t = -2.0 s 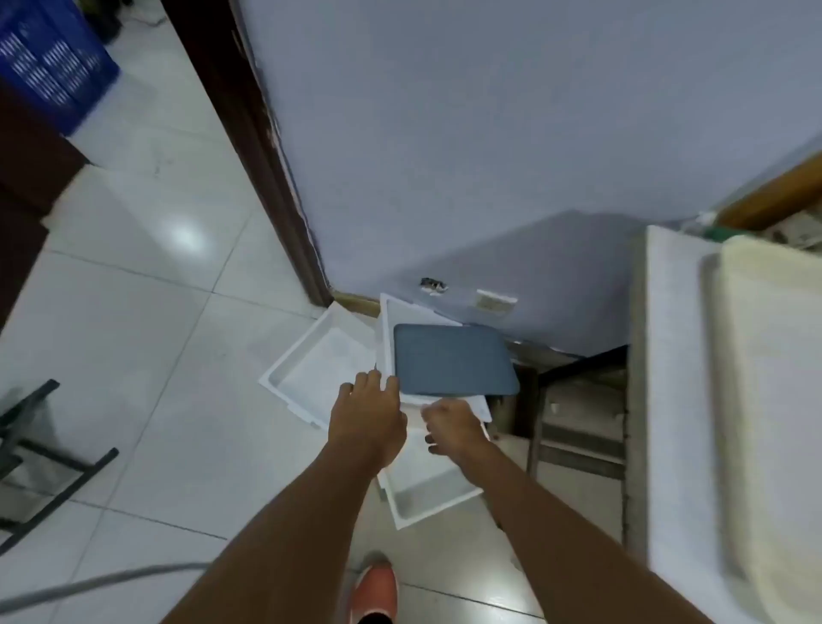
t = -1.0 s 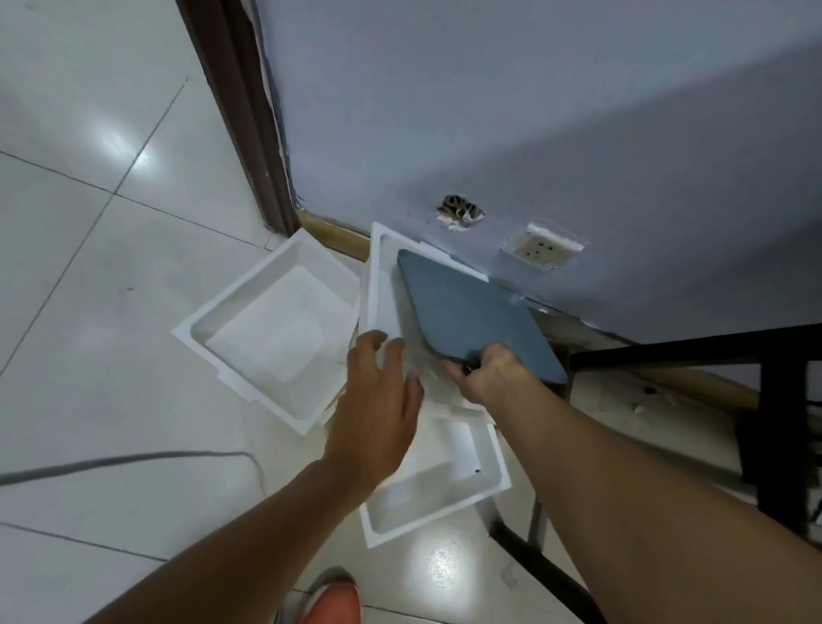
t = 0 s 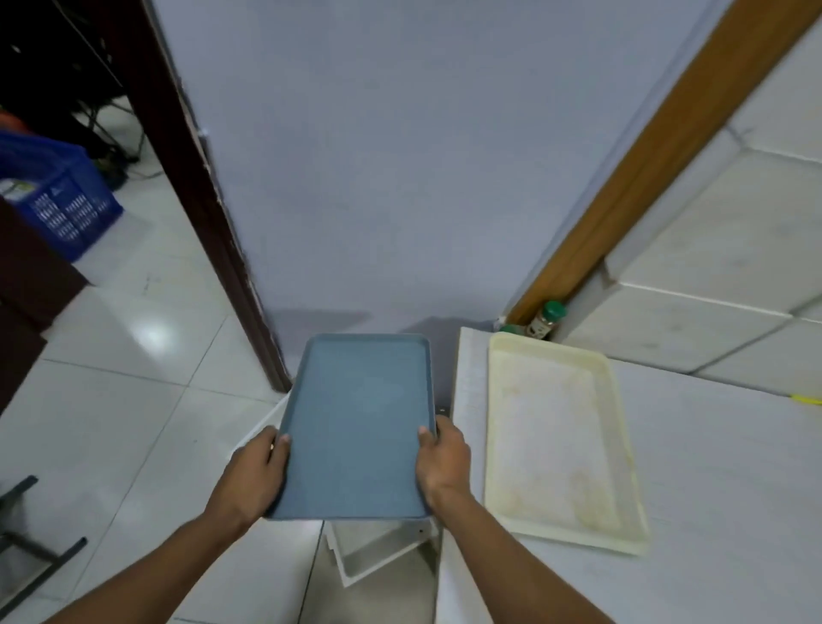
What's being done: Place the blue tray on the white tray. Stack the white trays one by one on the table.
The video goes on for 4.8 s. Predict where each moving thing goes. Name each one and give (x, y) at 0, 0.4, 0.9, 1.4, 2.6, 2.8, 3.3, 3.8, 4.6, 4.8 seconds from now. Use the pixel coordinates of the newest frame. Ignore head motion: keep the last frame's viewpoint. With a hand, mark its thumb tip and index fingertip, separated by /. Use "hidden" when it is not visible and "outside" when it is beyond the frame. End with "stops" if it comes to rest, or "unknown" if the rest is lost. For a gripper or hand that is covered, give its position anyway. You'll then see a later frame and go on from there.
blue tray: (357, 425) (530, 437) (533, 434) (529, 430) (568, 425) stops
deep white tray: (346, 416) (346, 416) (346, 416) (346, 416) (346, 416) (346, 416) (368, 431) (353, 437) (337, 397) (409, 387)
left hand: (286, 434)/(283, 463) (488, 436)/(480, 456) (511, 440)/(496, 440) (503, 441)/(494, 444) (338, 443)/(330, 446) (295, 463)/(283, 468) (335, 459)/(322, 460) (299, 468)/(295, 472) (251, 436)/(241, 428) (335, 421)/(333, 407)
right hand: (427, 427)/(421, 426) (629, 472)/(622, 480) (629, 455)/(627, 450) (612, 471)/(622, 473) (404, 377)/(404, 374) (350, 422)/(355, 414) (374, 478)/(398, 469) (385, 468)/(404, 464) (427, 436)/(425, 408) (518, 430)/(516, 402)

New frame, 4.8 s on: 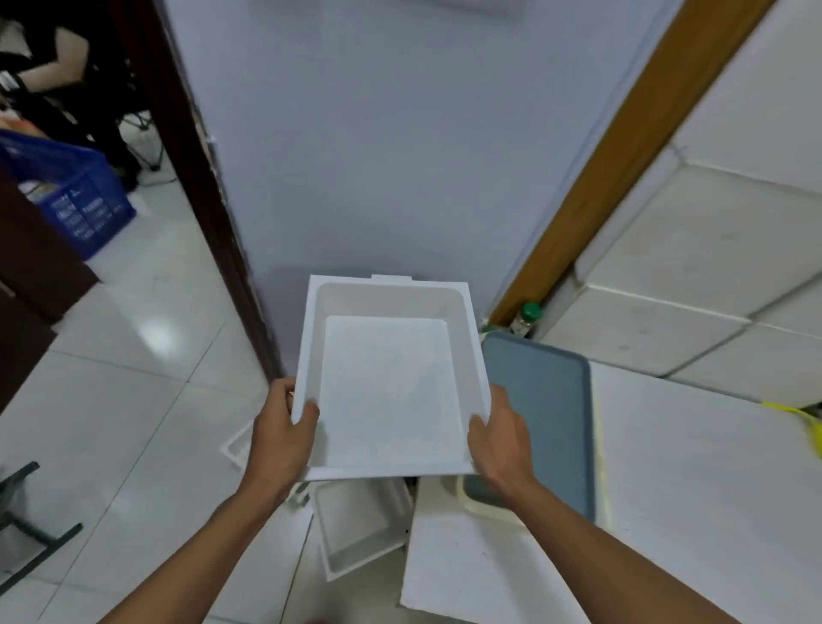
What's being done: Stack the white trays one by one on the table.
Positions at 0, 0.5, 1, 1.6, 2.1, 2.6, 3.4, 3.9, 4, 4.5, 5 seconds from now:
deep white tray: (390, 380) (537, 422) (527, 424) (562, 412) stops
deep white tray: (350, 427) (350, 427) (350, 427) (350, 427) (350, 427) (345, 435) (294, 405) (343, 428) (388, 420) (637, 457) (611, 430)
left hand: (311, 398)/(311, 386) (491, 426)/(488, 410) (470, 418)/(461, 410) (288, 419)/(286, 414) (287, 454)/(281, 453) (312, 447)/(305, 443) (219, 425)/(227, 420) (191, 392)/(213, 380) (241, 358)/(246, 342) (551, 467)/(529, 413) (512, 472)/(490, 425)
right hand: (481, 414)/(482, 390) (642, 481)/(647, 459) (638, 459)/(661, 440) (364, 390)/(362, 378) (356, 463)/(361, 463) (381, 475)/(381, 471) (358, 445)/(365, 440) (486, 419)/(523, 370) (535, 442)/(533, 412) (715, 564)/(695, 523) (681, 523)/(672, 498)

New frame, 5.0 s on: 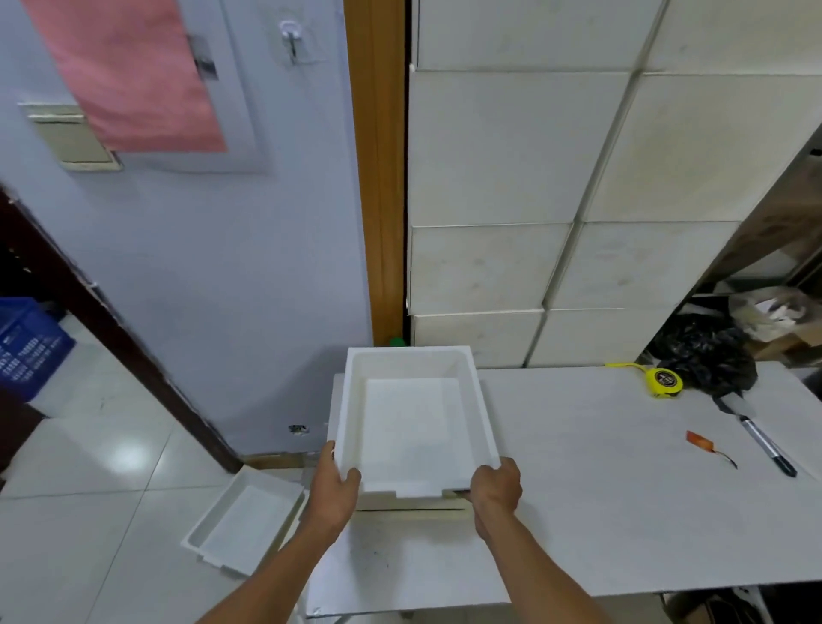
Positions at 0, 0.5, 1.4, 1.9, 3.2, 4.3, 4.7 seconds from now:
deep white tray: (414, 422) (418, 429) (461, 412) (461, 412) (461, 412) (461, 412) hidden
deep white tray: (244, 521) (244, 521) (244, 521) (244, 521) (195, 484) (388, 408) (418, 411)
left hand: (353, 474)/(339, 443) (338, 485)/(338, 460) (203, 507)/(206, 515) (188, 574)/(191, 581) (184, 524)/(181, 532) (293, 476)/(302, 456) (341, 479)/(351, 455)
right hand: (489, 477)/(492, 461) (481, 485)/(487, 483) (252, 443)/(244, 432) (232, 589)/(227, 597) (220, 532)/(224, 523) (460, 477)/(446, 449) (494, 476)/(484, 454)

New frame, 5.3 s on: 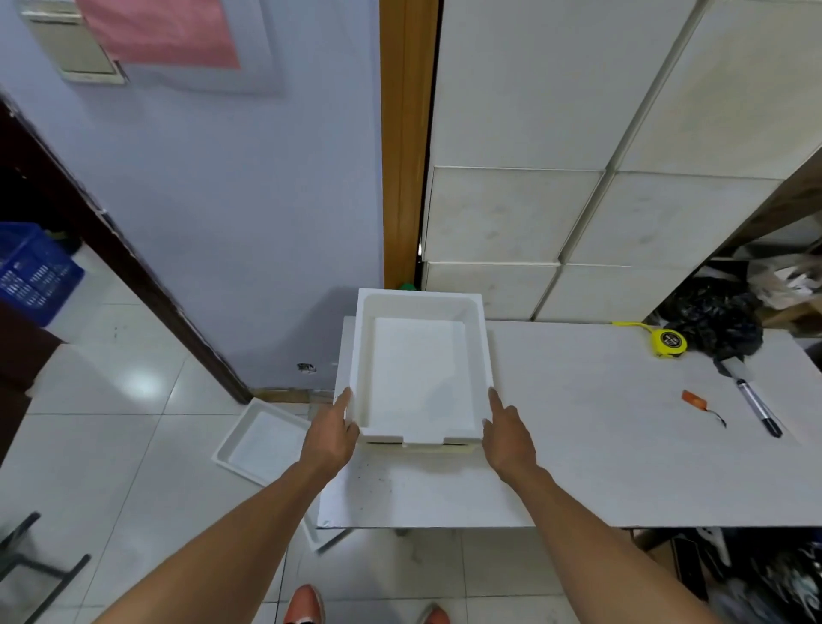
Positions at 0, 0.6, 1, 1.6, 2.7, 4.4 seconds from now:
deep white tray with black dot: (316, 530) (316, 530) (316, 530) (316, 530) (279, 458) (420, 372)
left hand: (352, 422)/(343, 388) (313, 411)/(316, 373) (206, 421)/(208, 394) (256, 495)/(259, 492) (236, 461)/(215, 465) (341, 410)/(330, 381)
right hand: (488, 419)/(495, 387) (443, 395)/(446, 374) (304, 365)/(300, 356) (299, 506)/(297, 508) (278, 488)/(283, 484) (485, 390)/(497, 376)

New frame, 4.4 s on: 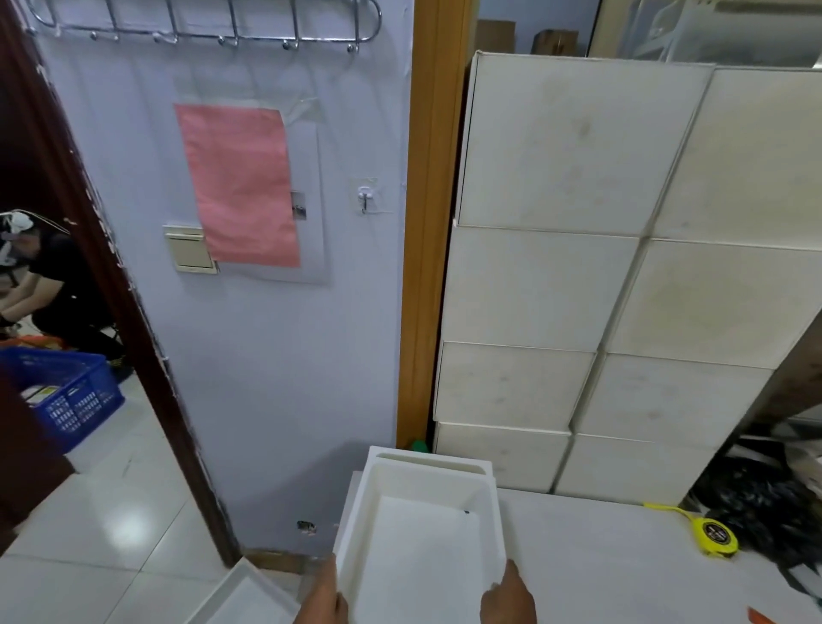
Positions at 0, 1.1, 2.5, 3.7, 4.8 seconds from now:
deep white tray with black dot: (421, 547) (423, 537) hidden hidden (458, 502)
deep white tray: (244, 600) (244, 600) (244, 600) (196, 599) (372, 502)
left hand: (331, 589)/(325, 549) (344, 591)/(339, 541) outside outside (279, 569)/(286, 551)
right hand: (491, 579)/(507, 562) (500, 588)/(509, 548) outside (266, 582)/(267, 582) (450, 569)/(460, 552)

